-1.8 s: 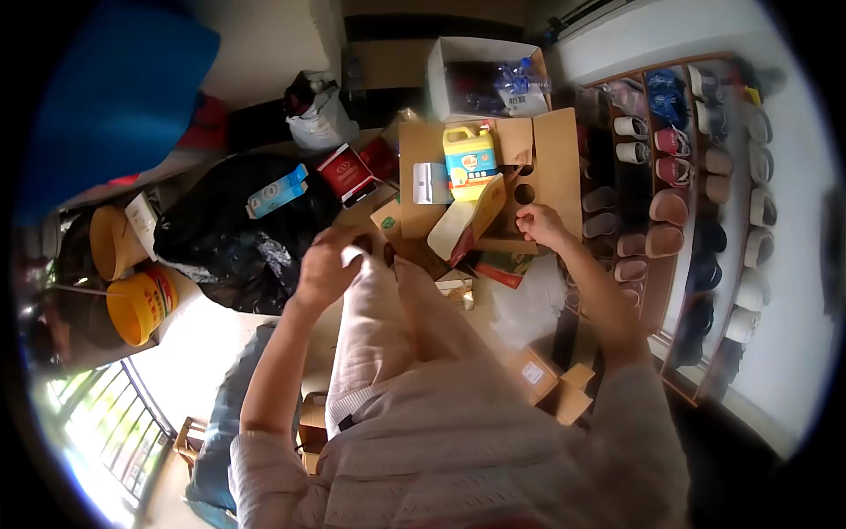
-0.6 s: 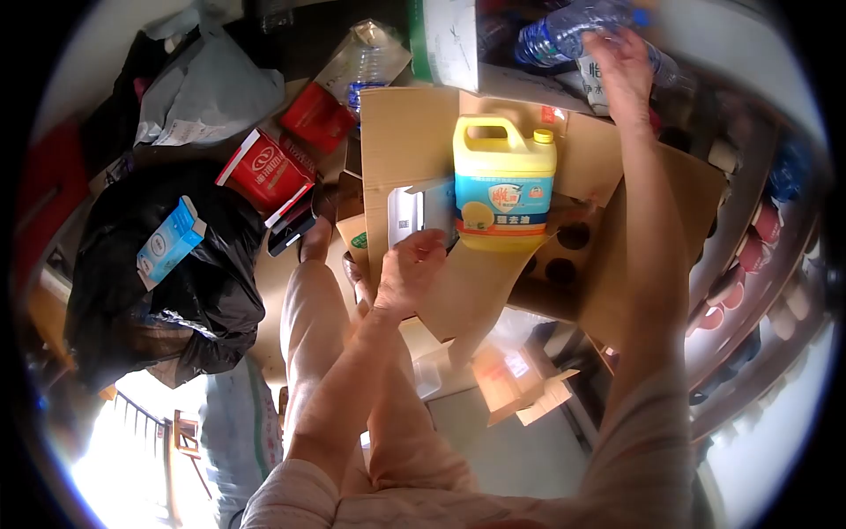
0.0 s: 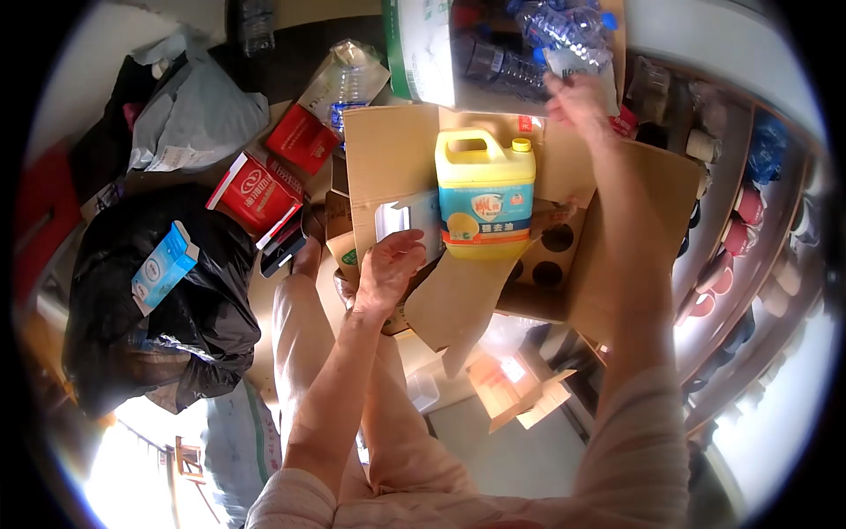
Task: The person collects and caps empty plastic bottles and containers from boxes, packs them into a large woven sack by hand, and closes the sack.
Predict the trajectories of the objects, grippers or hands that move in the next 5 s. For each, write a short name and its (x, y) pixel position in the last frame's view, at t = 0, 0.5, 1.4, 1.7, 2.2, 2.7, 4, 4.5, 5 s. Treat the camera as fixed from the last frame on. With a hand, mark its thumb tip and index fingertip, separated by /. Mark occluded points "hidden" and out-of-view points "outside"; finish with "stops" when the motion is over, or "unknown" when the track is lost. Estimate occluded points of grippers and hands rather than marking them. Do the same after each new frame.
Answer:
clear plastic bottle with blue label: (560, 26) (537, 7) (394, 184) (429, 211) (414, 218) (322, 212) (414, 295) (448, 273) (466, 330)
clear plastic bottle with blue label: (349, 93) (349, 93) (349, 93) (349, 93) (349, 93) (349, 93) (450, 237) (466, 243) (462, 257)
clear bottle with blue cap: hidden (565, 31) (565, 31) (565, 31) (565, 31) (565, 31) (565, 31) (556, 36) (573, 83)
left hand: (420, 250)/(420, 236) (410, 241)/(415, 232) (392, 207)/(413, 182) (441, 243)/(431, 211) (421, 223)/(422, 224) (334, 211)/(339, 208) (414, 283)/(383, 234) (439, 280)/(430, 249) (458, 318)/(445, 286)
right hand: (544, 75)/(554, 88) (504, 22)/outside (452, 249)/(463, 185) (443, 223)/(442, 187) (421, 187)/(424, 185) (291, 152)/(302, 135) (406, 256)/(401, 249) (581, 50)/(588, 33) (649, 127)/(631, 138)

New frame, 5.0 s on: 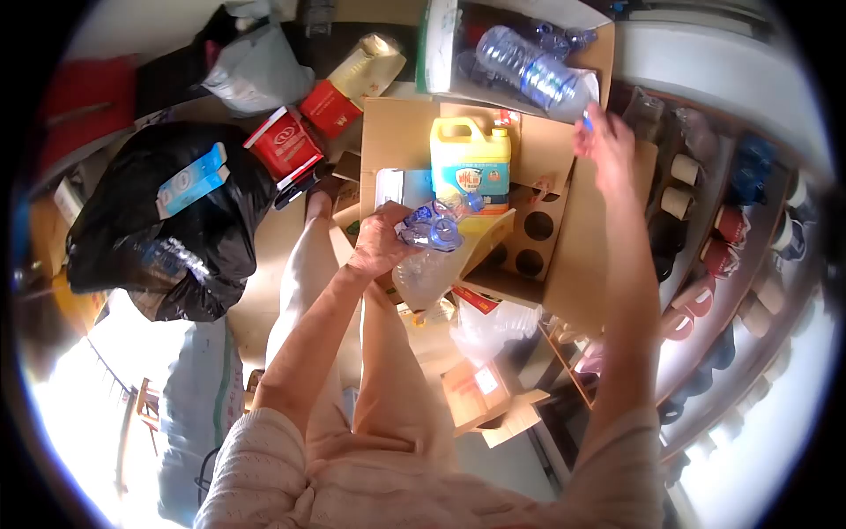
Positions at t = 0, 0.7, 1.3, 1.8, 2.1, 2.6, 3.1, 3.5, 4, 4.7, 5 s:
clear plastic bottle with blue label: (427, 257) (444, 334) (411, 241) (425, 229) (422, 220) (422, 211) (427, 209) (428, 224) (481, 478) outside outside
clear plastic bottle with blue label: (442, 216) (459, 301) hidden hidden hidden (443, 206) (446, 199) (460, 202) (543, 448) outside outside
clear bottle with blue cap: (531, 73) (406, 153) (374, 99) (357, 53) (361, 47) (367, 52) (367, 52) (367, 52) (367, 52) (367, 52) hidden
clear bottle with blue cap: (562, 40) (562, 40) (562, 40) (562, 40) (562, 40) (555, 41) (544, 32) (511, 106) (521, 415) hidden hidden
left hand: (423, 247)/(418, 219) (428, 325)/(435, 302) (410, 254)/(409, 227) (418, 242)/(419, 221) (420, 230)/(421, 214) (416, 225)/(418, 200) (416, 223)/(415, 197) (421, 221)/(423, 186) (474, 487)/(501, 457) outside outside
right hand: (590, 104)/(581, 118) (423, 167)/(445, 154) (364, 101)/(376, 92) (352, 52)/(365, 41) (352, 46)/(364, 28) (536, 36)/(539, 33) (565, 20)/(569, 17) (570, 89)/(567, 92) (550, 418)/(540, 399) outside outside

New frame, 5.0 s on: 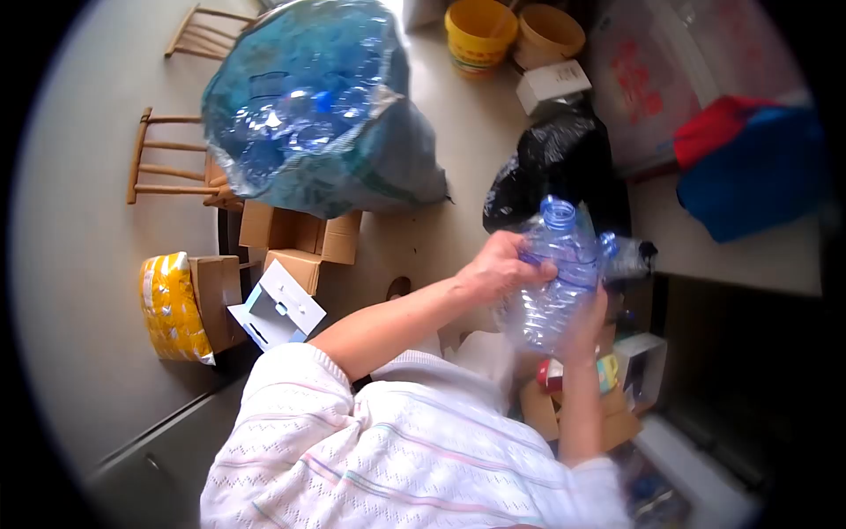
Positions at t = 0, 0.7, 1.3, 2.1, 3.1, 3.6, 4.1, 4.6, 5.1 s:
clear plastic bottle with blue label: (554, 278) (246, 134) (278, 161) (272, 157) (280, 147) stops
clear plastic bottle with blue label: (594, 262) (300, 68) (300, 68) (300, 68) (300, 68) hidden hidden hidden hidden
large blue-green woven sack: (317, 112) (317, 112) (377, 126) (411, 143) (385, 151) (363, 165) (359, 155) (387, 148) (382, 148)
left hand: (553, 273)/(561, 260) (233, 120)/(214, 110) (260, 170)/(249, 154) (271, 117)/(271, 102) (315, 46)/(309, 19) (321, 55)/(351, 40) (322, 40)/(334, 6) (308, 92)/(319, 72) (281, 77)/(281, 57)
right hand: (594, 274)/(567, 262) (317, 42)/(328, 18) (328, 22)/(327, 9) (302, 23)/(311, 22) (347, 5)/outside (390, 17)/(393, 23) (351, 49)/(368, 29) (352, 55)/(363, 37) (354, 56)/(374, 30)

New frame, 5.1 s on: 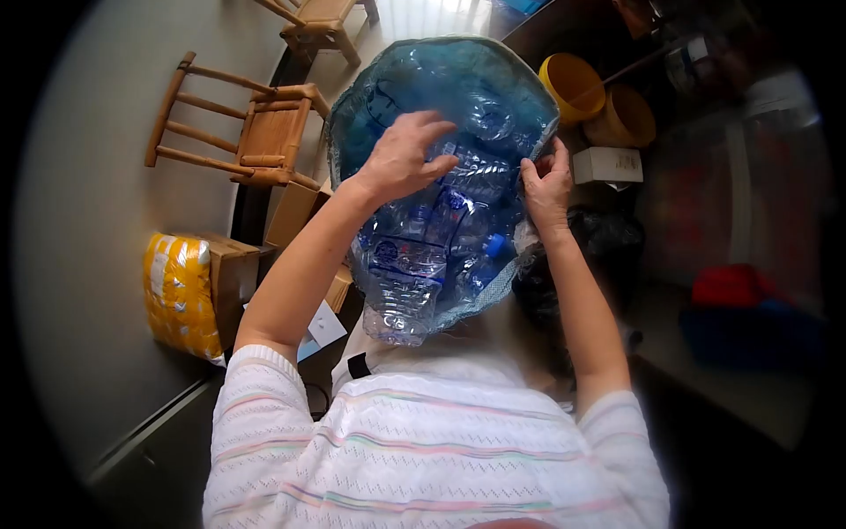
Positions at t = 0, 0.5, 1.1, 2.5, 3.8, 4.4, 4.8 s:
clear plastic bottle with blue label: (406, 275) (415, 260) (423, 234) (405, 238) stops
large blue-green woven sack: (440, 183) (439, 178) (439, 184) (445, 185) (435, 180) (431, 184) (421, 181)
left hand: (452, 161)/(451, 124) (404, 275)/(431, 234) (425, 218)/(437, 163) (455, 244)/(475, 237) (416, 85)/(385, 75) (389, 104)/(412, 77) (344, 91)/(336, 67)
right hand: (522, 161)/(548, 138) (522, 161)/(547, 138) (523, 232)/(541, 228) (528, 203)/(529, 209) (441, 195)/(444, 152) (405, 136)/(416, 65) (411, 137)/(389, 90)

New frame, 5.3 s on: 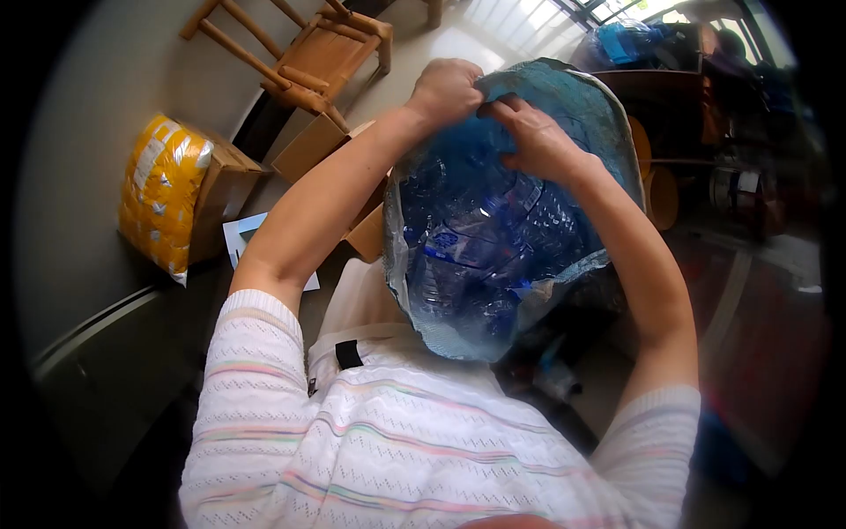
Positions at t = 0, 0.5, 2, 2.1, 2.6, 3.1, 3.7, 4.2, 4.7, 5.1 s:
large blue-green woven sack: (509, 212) (512, 205) (517, 212) (516, 227) (518, 214) (483, 191) (456, 167) (454, 160) (490, 166) (500, 181)
left hand: (478, 91)/(477, 88) (488, 88)/(485, 86) (410, 177)/(417, 169) (418, 177)/(422, 177) (440, 77)/(446, 76) (450, 75)/(458, 78) (468, 93)/(469, 77) (453, 67)/(457, 59) (455, 66)/(464, 59) (477, 92)/(484, 85)
right hand: (508, 158)/(483, 112) (486, 139)/(469, 99) (544, 320)/(526, 301) (555, 332)/(540, 309) (548, 187)/(556, 137) (451, 132)/(459, 124) (435, 139)/(431, 124) (427, 124)/(425, 108) (476, 156)/(472, 130) (463, 140)/(470, 126)

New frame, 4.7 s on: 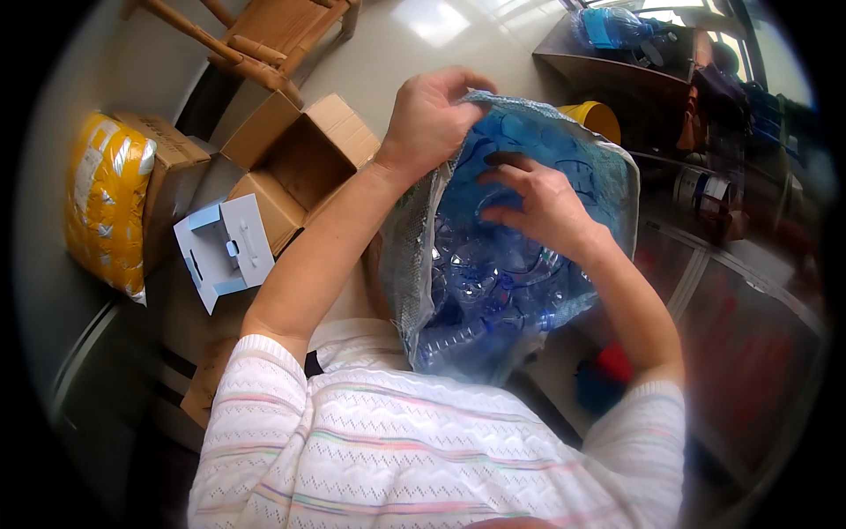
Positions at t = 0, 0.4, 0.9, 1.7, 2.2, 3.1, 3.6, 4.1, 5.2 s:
large blue-green woven sack: (509, 238) (512, 244) (517, 257) (529, 260) (525, 267) (538, 272) (531, 264) (539, 256) (557, 238)
left hand: (481, 102)/(494, 94) (501, 139)/(510, 129) (493, 114)/(499, 102) (521, 174)/(523, 161) (508, 201)/(525, 194) (468, 216)/(442, 227) (528, 246)/(507, 251) (556, 232)/(540, 238) (574, 207)/(557, 206)
right hand: (489, 215)/(487, 180) (465, 175)/(473, 157) (540, 295)/(542, 225) (498, 118)/(489, 115) (570, 240)/(599, 217) (568, 317)/(564, 311) (554, 272)/(541, 295) (557, 250)/(553, 264) (569, 225)/(566, 223)

